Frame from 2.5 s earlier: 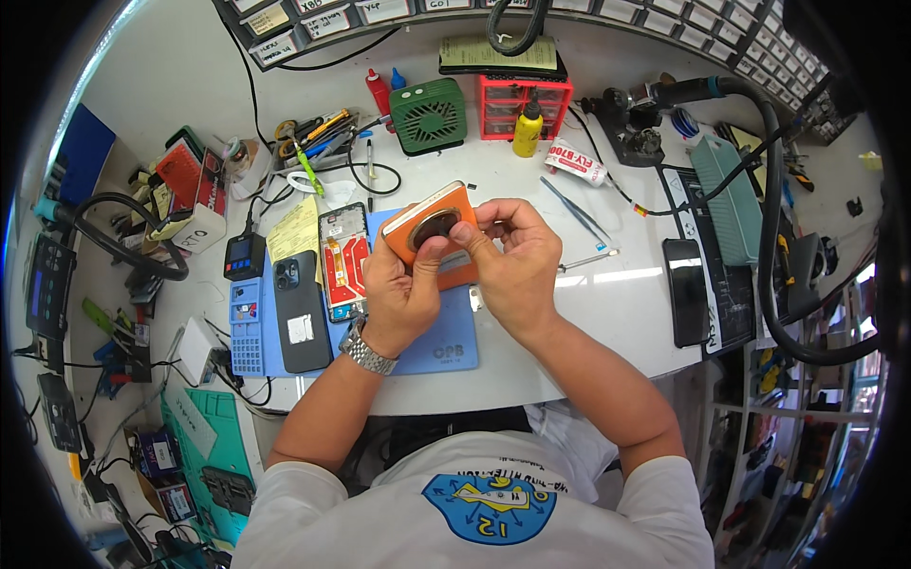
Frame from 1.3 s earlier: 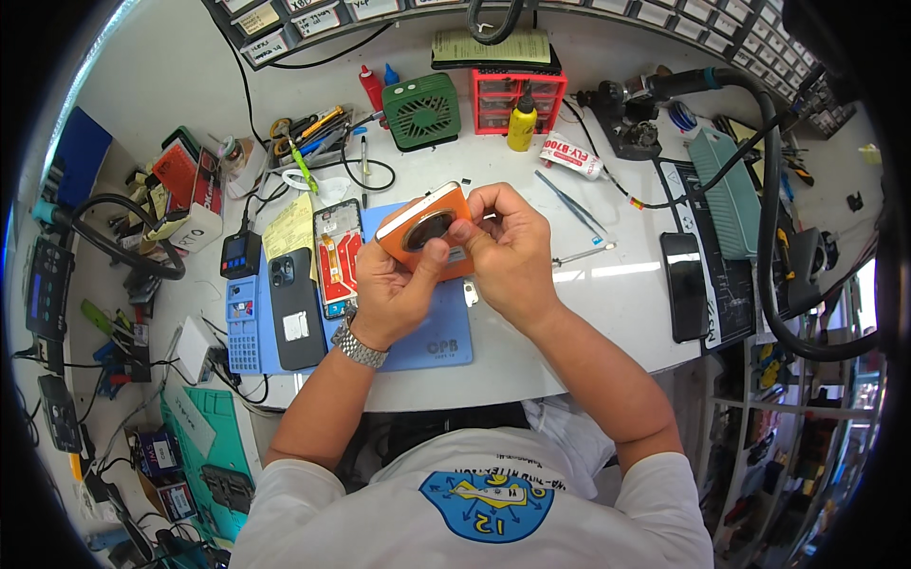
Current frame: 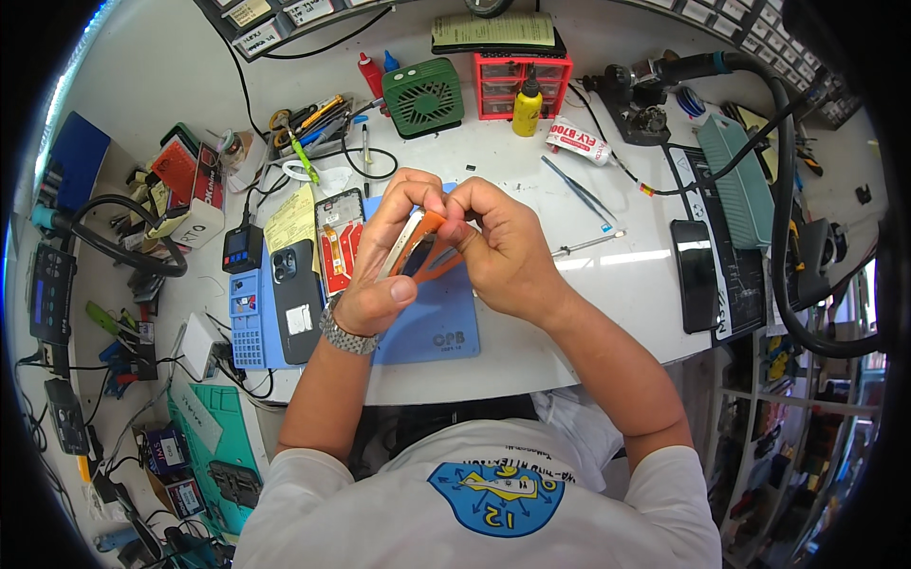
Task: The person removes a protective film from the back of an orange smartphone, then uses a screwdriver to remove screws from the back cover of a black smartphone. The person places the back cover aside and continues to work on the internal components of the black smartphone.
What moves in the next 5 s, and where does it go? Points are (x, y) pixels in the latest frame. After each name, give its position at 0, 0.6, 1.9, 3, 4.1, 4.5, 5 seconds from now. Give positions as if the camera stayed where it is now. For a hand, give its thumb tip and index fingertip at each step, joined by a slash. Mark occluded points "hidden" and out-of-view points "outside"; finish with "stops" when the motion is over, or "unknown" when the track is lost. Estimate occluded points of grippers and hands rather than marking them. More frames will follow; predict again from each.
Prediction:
orange phone back cover with grey inside: (430, 253) (421, 247) (432, 252) (435, 265) (412, 242) stops
smartphone body with black internals: (413, 249) (405, 243) (416, 253) (424, 267) (405, 237) stops
left hand: (415, 289)/(438, 204) (405, 275)/(440, 200) (424, 286)/(402, 190) (433, 302)/(411, 208) (371, 266)/(400, 189) (373, 274)/(400, 192) (371, 274)/(401, 192)
right hand: (441, 226)/(448, 228) (440, 224)/(450, 196) (437, 239)/(456, 207) (460, 248)/(462, 245) (423, 234)/(444, 208) (423, 238)/(439, 216) (421, 233)/(431, 233)

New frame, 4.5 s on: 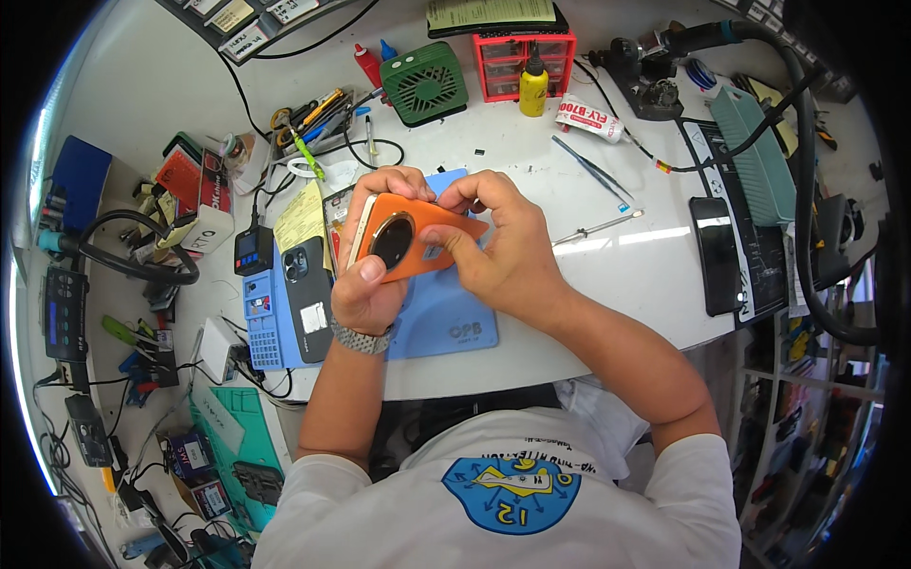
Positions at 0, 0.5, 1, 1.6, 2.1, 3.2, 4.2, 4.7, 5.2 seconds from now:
left hand: (379, 272)/(403, 183) (377, 272)/(405, 183) (370, 267)/(403, 185) (367, 266)/(398, 184) (370, 269)/(396, 181) (372, 262)/(394, 182) (337, 239)/(382, 180) (359, 240)/(394, 181) (366, 247)/(395, 181)
right hand: (432, 228)/(447, 205) (430, 224)/(440, 223) (430, 226)/(441, 225) (431, 223)/(439, 225) (432, 226)/(437, 225) (424, 228)/(433, 218) (444, 265)/(447, 239) (447, 270)/(451, 250) (449, 282)/(446, 258)

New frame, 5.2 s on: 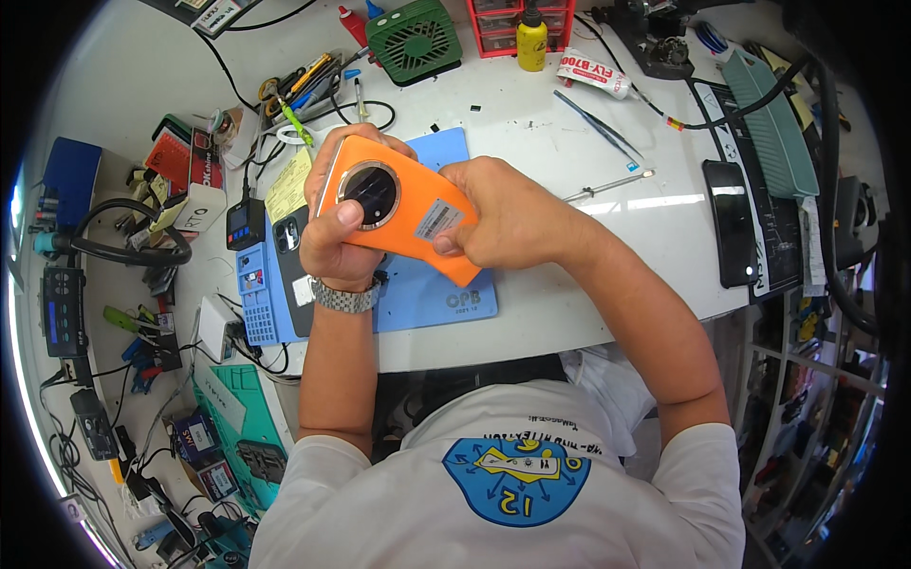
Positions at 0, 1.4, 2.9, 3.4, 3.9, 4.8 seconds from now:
orange phone back cover with grey inside: (407, 208) (412, 217) (411, 197) (415, 169) (420, 171) (423, 183)
smartphone body with black internals: (404, 201) (406, 204) (410, 183) (436, 144) (424, 157) (433, 166)
left hand: (348, 209)/(381, 139) (349, 213)/(381, 140) (342, 184)/(384, 106) (388, 157)/(360, 103) (372, 160)/(357, 106) (377, 166)/(383, 116)
right hand: (445, 245)/(442, 220) (456, 272)/(430, 238) (423, 193)/(441, 198) (431, 187)/(439, 181) (445, 153)/(461, 140) (458, 162)/(453, 159)

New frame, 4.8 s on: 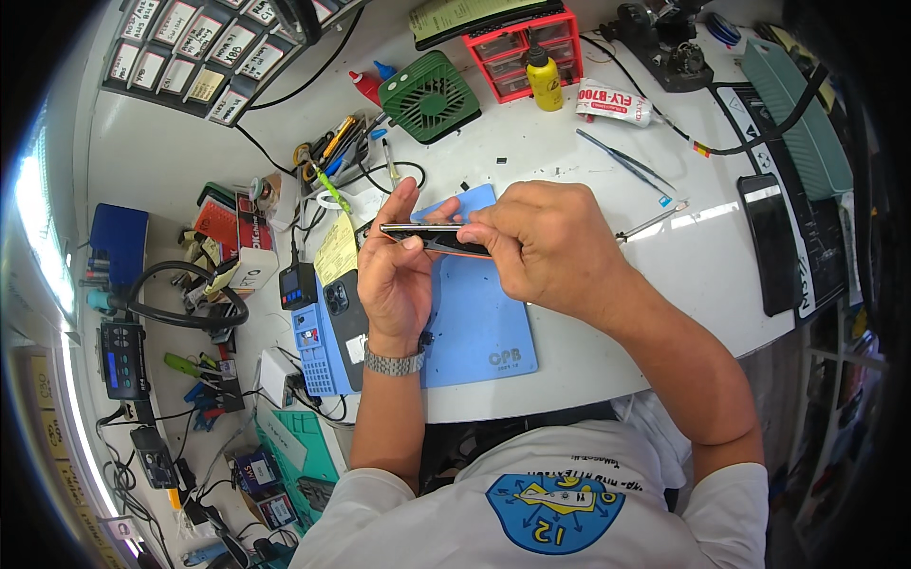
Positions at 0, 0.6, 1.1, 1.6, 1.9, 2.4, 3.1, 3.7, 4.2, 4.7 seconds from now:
orange phone back cover with grey inside: (455, 250) (461, 255) (432, 256) (425, 265) (441, 261) (458, 252) (457, 253) (465, 254) (458, 252) (447, 247)
smartphone body with black internals: (463, 232) (467, 235) (433, 242) (418, 249) (433, 245) (450, 239) (447, 240) (455, 241) (450, 240) (438, 233)
left hand: (409, 239)/(411, 181) (414, 247)/(417, 183) (409, 238)/(336, 201) (482, 231)/(350, 219) (482, 226)/(374, 220) (491, 237)/(402, 207) (475, 245)/(422, 197) (481, 248)/(433, 204) (482, 250)/(431, 200) (468, 241)/(421, 189)
right hand: (484, 228)/(479, 227) (481, 228)/(481, 229) (459, 255)/(464, 240) (450, 231)/(454, 205) (464, 220)/(470, 194) (473, 208)/(485, 176) (459, 222)/(477, 186) (474, 197)/(486, 192) (475, 207)/(486, 201) (476, 203)/(475, 184)

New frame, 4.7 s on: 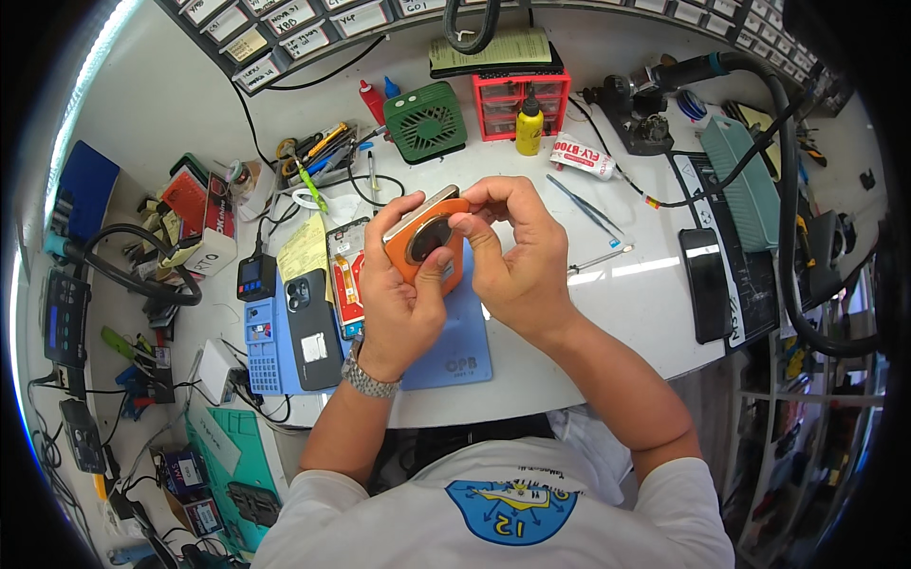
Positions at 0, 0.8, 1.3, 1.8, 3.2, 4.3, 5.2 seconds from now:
orange phone back cover with grey inside: (431, 252) (441, 267) (441, 275) (444, 279) (453, 281) (441, 296) (419, 319)
smartphone body with black internals: (424, 239) (439, 247) (428, 233) (436, 238) (439, 250) (416, 246) (346, 276)
left hand: (450, 250)/(416, 197) (381, 248)/(446, 210) (362, 241)/(449, 213) (363, 247)/(446, 211) (428, 283)/(472, 210) (379, 214)/(452, 192) (317, 213)/(408, 178)
right hand: (464, 218)/(468, 201) (467, 219)/(468, 219) (455, 225)/(461, 218) (444, 243)/(448, 242) (462, 251)/(462, 255) (456, 279)/(465, 278) (451, 314)/(450, 321)

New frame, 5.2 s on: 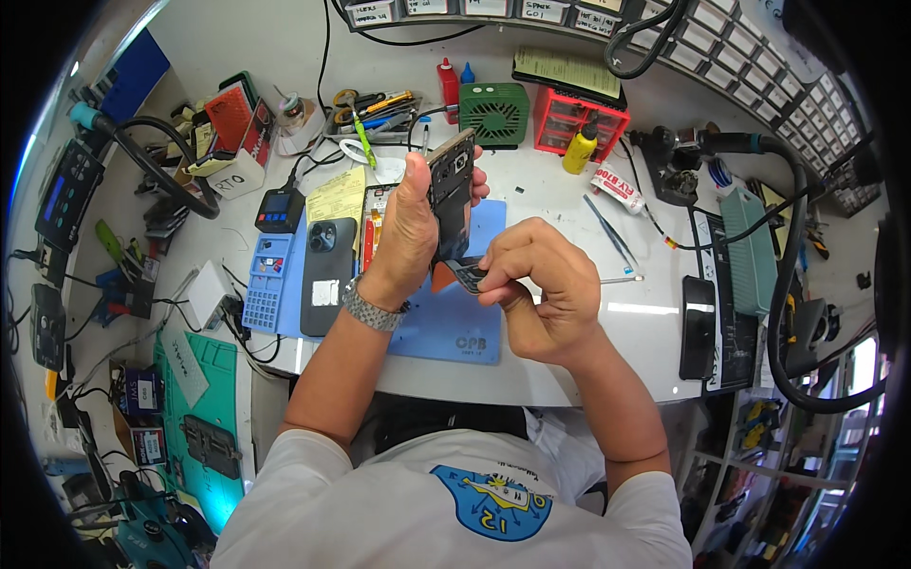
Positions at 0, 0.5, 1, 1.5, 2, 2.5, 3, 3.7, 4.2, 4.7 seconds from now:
orange phone back cover with grey inside: (464, 275) (465, 274) (463, 278) (459, 271) (482, 306) (599, 170) (472, 176) (480, 195) (423, 181) (354, 166)
smartphone body with black internals: (451, 199) (446, 189) (407, 181) (368, 179) (309, 181) (468, 259) (484, 266) stops
left hand: (402, 148)/(475, 152) (381, 137)/(461, 140) (317, 136)/(410, 122) (269, 153)/(357, 119) (221, 182)/(288, 129) (491, 228)/(476, 221) (419, 159)/(479, 155) (434, 171)/(509, 186) (359, 150)/(443, 141) (285, 155)/(354, 118)
right hand: (491, 280)/(497, 282) (492, 287)/(491, 287) (486, 305)/(485, 306) (485, 316)/(483, 317) (509, 309)/(531, 311) (582, 212)/(607, 222) (482, 264)/(496, 253) (472, 251)/(477, 249) (464, 272)/(463, 273) (481, 271)/(482, 272)

